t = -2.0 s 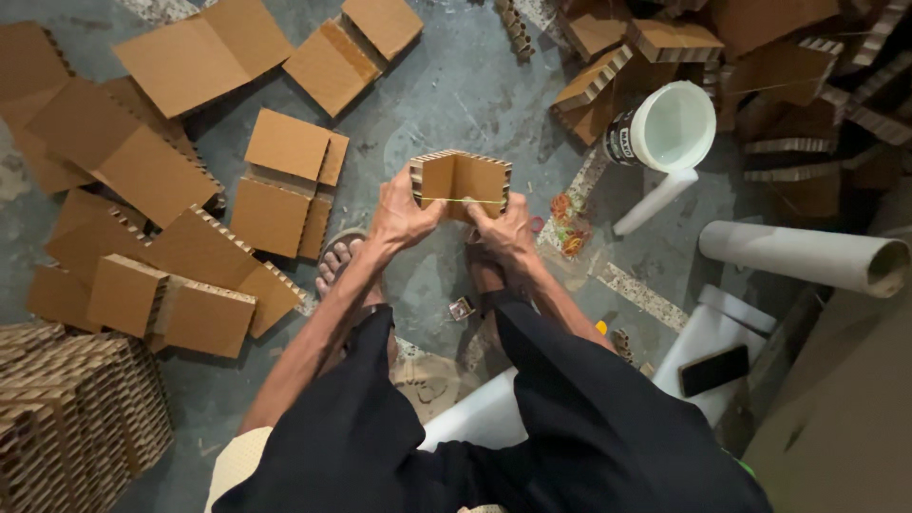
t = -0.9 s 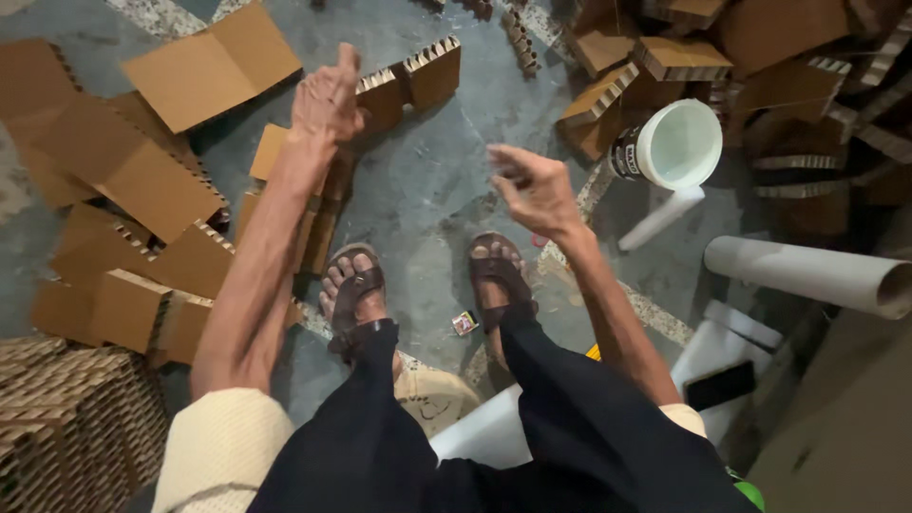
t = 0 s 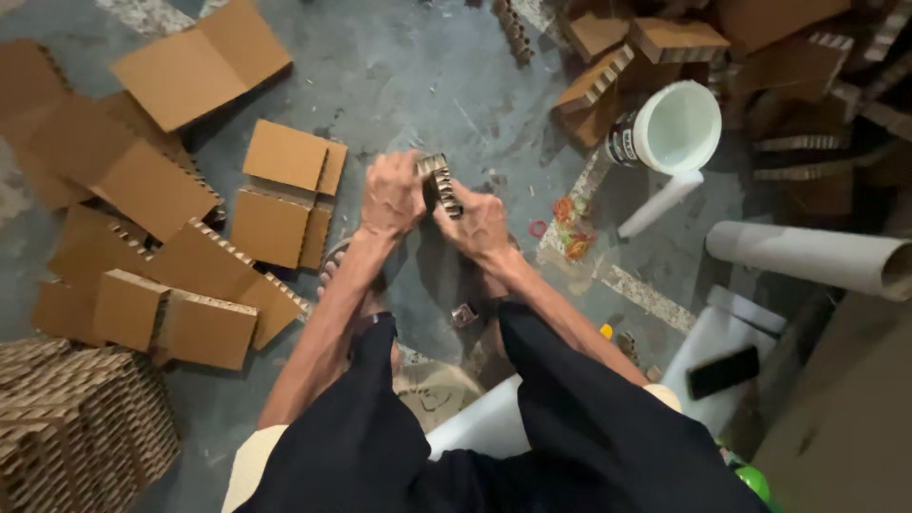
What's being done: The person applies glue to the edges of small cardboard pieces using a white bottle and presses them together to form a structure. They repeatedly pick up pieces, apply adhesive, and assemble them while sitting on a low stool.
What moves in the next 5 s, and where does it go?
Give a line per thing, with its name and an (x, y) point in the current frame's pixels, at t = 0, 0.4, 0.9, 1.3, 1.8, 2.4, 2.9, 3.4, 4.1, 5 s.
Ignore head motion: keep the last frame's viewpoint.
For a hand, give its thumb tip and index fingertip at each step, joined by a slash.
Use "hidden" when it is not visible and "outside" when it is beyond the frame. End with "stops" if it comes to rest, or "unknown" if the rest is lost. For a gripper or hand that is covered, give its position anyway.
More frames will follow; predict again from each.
notched honeycomb cardboard piece: (435, 177) (437, 178) (440, 180) (439, 179) (431, 179) (431, 179) (439, 176) (464, 141) (447, 175) (423, 215)
red rubber band: (537, 228) (538, 225) (539, 222) (531, 224) (449, 199) (408, 217) (434, 212) (461, 181) hidden (427, 246)
left hand: (419, 178)/(419, 158) (443, 182)/(423, 161) (445, 181)/(422, 164) (445, 182)/(424, 165) (437, 193)/(429, 164) (346, 192)/(375, 134) (404, 178)/(401, 159) (424, 161)/(417, 137) (414, 166)/(396, 134) (391, 175)/(412, 155)
right hand: (437, 205)/(443, 177) (529, 216)/(533, 211) (543, 218)/(545, 219) (528, 207)/(529, 209) (464, 200)/(461, 197) (463, 221)/(461, 155) (462, 224)/(458, 167) (493, 183)/(505, 156) (510, 220)/(494, 199) (466, 225)/(460, 226)

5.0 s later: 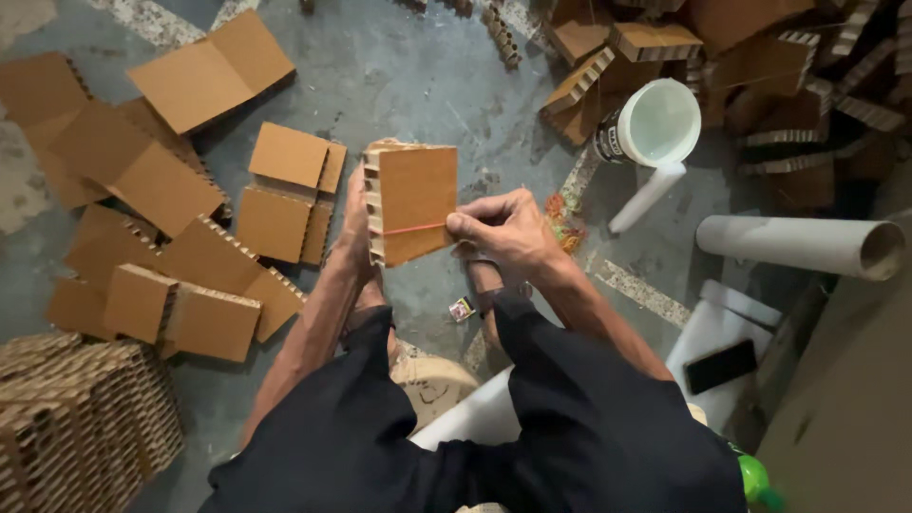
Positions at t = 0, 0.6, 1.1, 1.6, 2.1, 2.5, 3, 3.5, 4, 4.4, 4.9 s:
notched honeycomb cardboard piece: (410, 200) (398, 196) (401, 175) (416, 194) hidden hidden hidden hidden hidden hidden hidden
notched honeycomb cardboard piece: (281, 191) (281, 191) (281, 191) (281, 191) (281, 191) (295, 193) (375, 154) (406, 163) (426, 176) (436, 175) (446, 163)
white foam strip: (647, 197) (647, 197) (647, 197) (647, 197) (647, 197) (647, 197) (669, 192) (738, 150) (777, 109) (705, 134) (609, 199)
red rubber band: (415, 228) (408, 217) (409, 195) (430, 209) hidden hidden hidden hidden hidden hidden hidden
left hand: (383, 171)/(404, 152) (379, 168)/(404, 153) (378, 155)/(362, 143) (396, 186)/(365, 167) (309, 232)/(233, 200) (286, 234)/(244, 226) (353, 197)/(346, 171) (385, 207)/(380, 174) (375, 189)/(375, 168) (390, 199)/(398, 182) (413, 200)/(417, 173)
right hand: (455, 213)/(451, 217) (450, 227)/(442, 207) (466, 220)/(476, 147) (460, 207)/(457, 189) outside (569, 192)/(559, 190) (676, 211)/(664, 190) (737, 146)/(746, 149) (772, 99)/(770, 116) (688, 136)/(690, 145) (584, 209)/(589, 187)

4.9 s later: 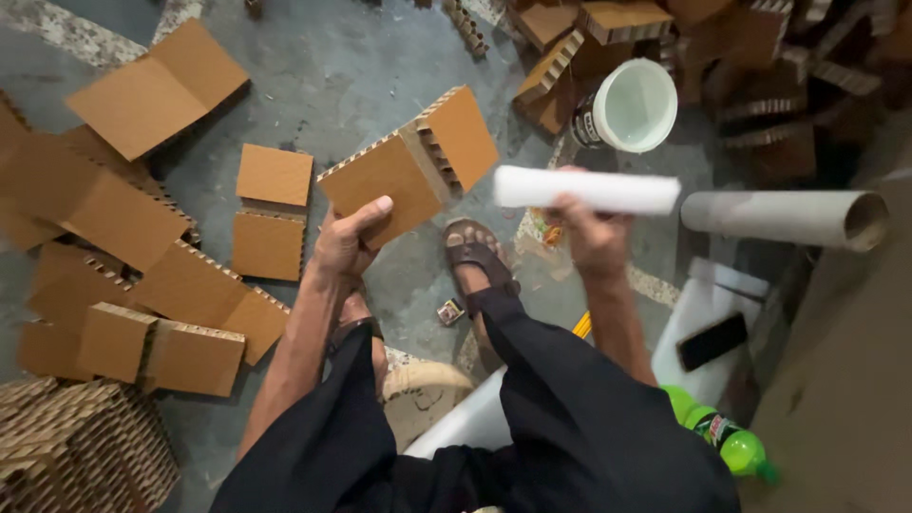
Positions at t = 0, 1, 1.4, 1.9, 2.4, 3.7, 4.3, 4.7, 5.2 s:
notched honeycomb cardboard piece: (413, 165) (425, 196) (406, 178) (388, 162) (397, 181) (373, 114) (372, 82) stops
notched honeycomb cardboard piece: (271, 211) (271, 211) (271, 211) (271, 211) (271, 211) (271, 211) (270, 211) (252, 197) (308, 176)
white foam strip: (587, 191) (532, 184) (513, 219) (491, 227) (451, 180) (544, 224) (645, 92) (714, 65) (637, 141)
left hand: (384, 205)/(386, 175) (405, 241)/(412, 213) (387, 223)/(393, 193) (399, 199)/(399, 170) (414, 211)/(418, 189) (357, 146)/(296, 127) (302, 247)/(227, 237) (247, 224)/(235, 215) (289, 198)/(268, 178)
right hand: (563, 202)/(566, 178) (494, 175)/(503, 153) (484, 218)/(488, 203) (468, 217)/(476, 195) (435, 158)/(444, 142) (513, 227)/(525, 218) (620, 105)/(647, 82) (669, 90)/(686, 81) (619, 145)/(619, 149)

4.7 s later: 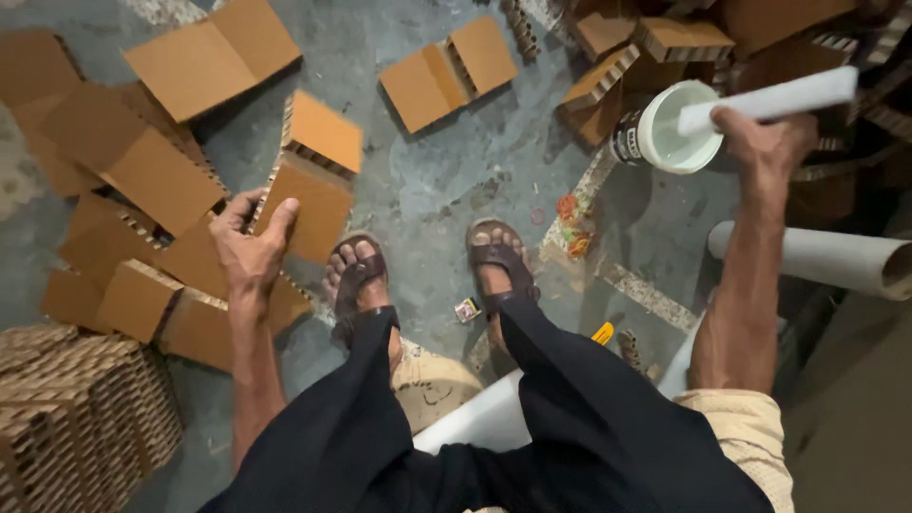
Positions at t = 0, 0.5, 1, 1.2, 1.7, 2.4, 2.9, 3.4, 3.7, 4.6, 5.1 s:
notched honeycomb cardboard piece: (306, 178) (374, 162) (418, 169) (427, 193) (411, 183) (427, 163) (426, 180) (423, 184) (401, 160) (359, 10) (359, 10)
notched honeycomb cardboard piece: (212, 57) (212, 57) (212, 57) (212, 57) (212, 57) (212, 57) (212, 57) (212, 57) (212, 57) (232, 70) (204, 41)
white foam strip: (767, 101) (689, 164) (519, 220) (524, 192) (521, 223) (515, 227) (505, 184) (531, 167) (523, 224) (749, 138) (703, 130)
left hand: (290, 205)/(278, 195) (339, 183)/(320, 162) (393, 207)/(397, 182) (416, 226)/(418, 201) (396, 225)/(398, 195) (425, 195)/(427, 171) (433, 204)/(420, 187) (431, 206)/(426, 186) (405, 186)/(401, 162) (229, 139)/(190, 41) (185, 100)/(175, 71)
right hand: (714, 121)/(731, 114) (663, 169)/(661, 172) (476, 215)/(483, 198) (478, 182)/(490, 168) (479, 221)/(487, 206) (480, 207)/(489, 195) (463, 174)/(474, 156) (492, 164)/(496, 155) (490, 227)/(499, 211) (707, 144)/(735, 139) (669, 140)/(697, 125)

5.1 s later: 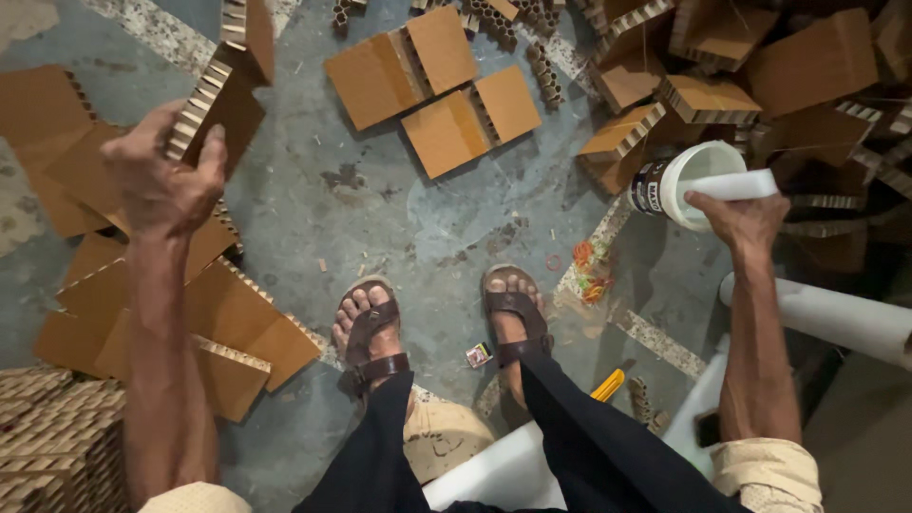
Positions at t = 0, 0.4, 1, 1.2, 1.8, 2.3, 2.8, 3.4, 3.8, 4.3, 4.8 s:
notched honeycomb cardboard piece: (228, 78) (382, 160) (474, 179) (476, 193) (454, 190) (473, 195) (470, 196) (468, 200) (476, 186) stops
notched honeycomb cardboard piece: (247, 316) (247, 316) (247, 316) (247, 316) (247, 316) (247, 316) (247, 316) (247, 316) (247, 316) (231, 328) (259, 297)
white foam strip: (727, 188) (784, 204) (597, 279) (581, 256) (559, 281) (559, 281) (558, 293) (576, 285) (738, 274) (720, 199) (771, 219)
left hand: (203, 139)/(195, 109) (294, 161)/(305, 155) (418, 215)/(414, 188) (439, 246)/(439, 210) (412, 243)/(416, 211) (462, 234)/(464, 211) (459, 235)/(460, 216) (456, 240)/(459, 220) (363, 274)/(311, 244) (263, 299)/(155, 292) (297, 297)/(178, 259)
right hand: (691, 195)/(720, 182) (738, 204)/(757, 204) (546, 262)/(560, 246) (533, 224)/(547, 207) (521, 275)/(531, 261) (522, 241)/(530, 227) (520, 268)/(525, 251) (531, 268)/(549, 256) (687, 259)/(716, 256) (686, 203)/(718, 189) (730, 225)/(740, 225)

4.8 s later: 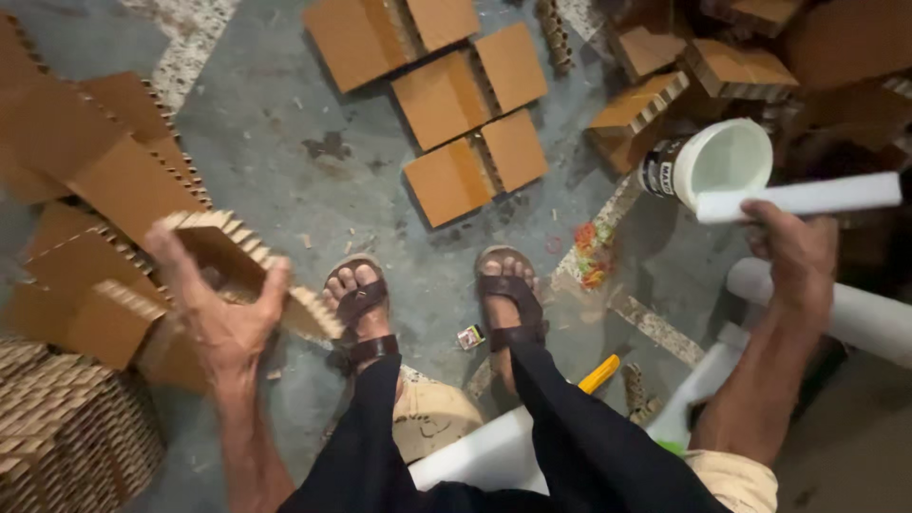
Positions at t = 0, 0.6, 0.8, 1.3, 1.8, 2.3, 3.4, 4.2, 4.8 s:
notched honeycomb cardboard piece: (242, 271) (396, 227) (409, 246) (410, 202) (428, 201) (447, 227) (418, 203) (418, 161) (415, 202)
white foam strip: (798, 198) (642, 250) (582, 282) (578, 245) (563, 245) (585, 188) (633, 249) (593, 237) (570, 168)
left hand: (287, 266)/(156, 225) (304, 234)/(401, 205) (409, 263)/(417, 222) (391, 198)/(384, 177) (389, 225)/(385, 200) (424, 259)/(434, 229) (386, 234)/(398, 206) (365, 226)/(377, 200) (405, 252)/(415, 214)
right hand: (752, 203)/(763, 202) (602, 267)/(599, 242) (521, 283)/(525, 258) (535, 252)/(531, 246) (510, 248)/(518, 235) (531, 180)/(537, 173) (554, 240)/(566, 224) (520, 243)/(533, 233) (502, 178)/(511, 160)

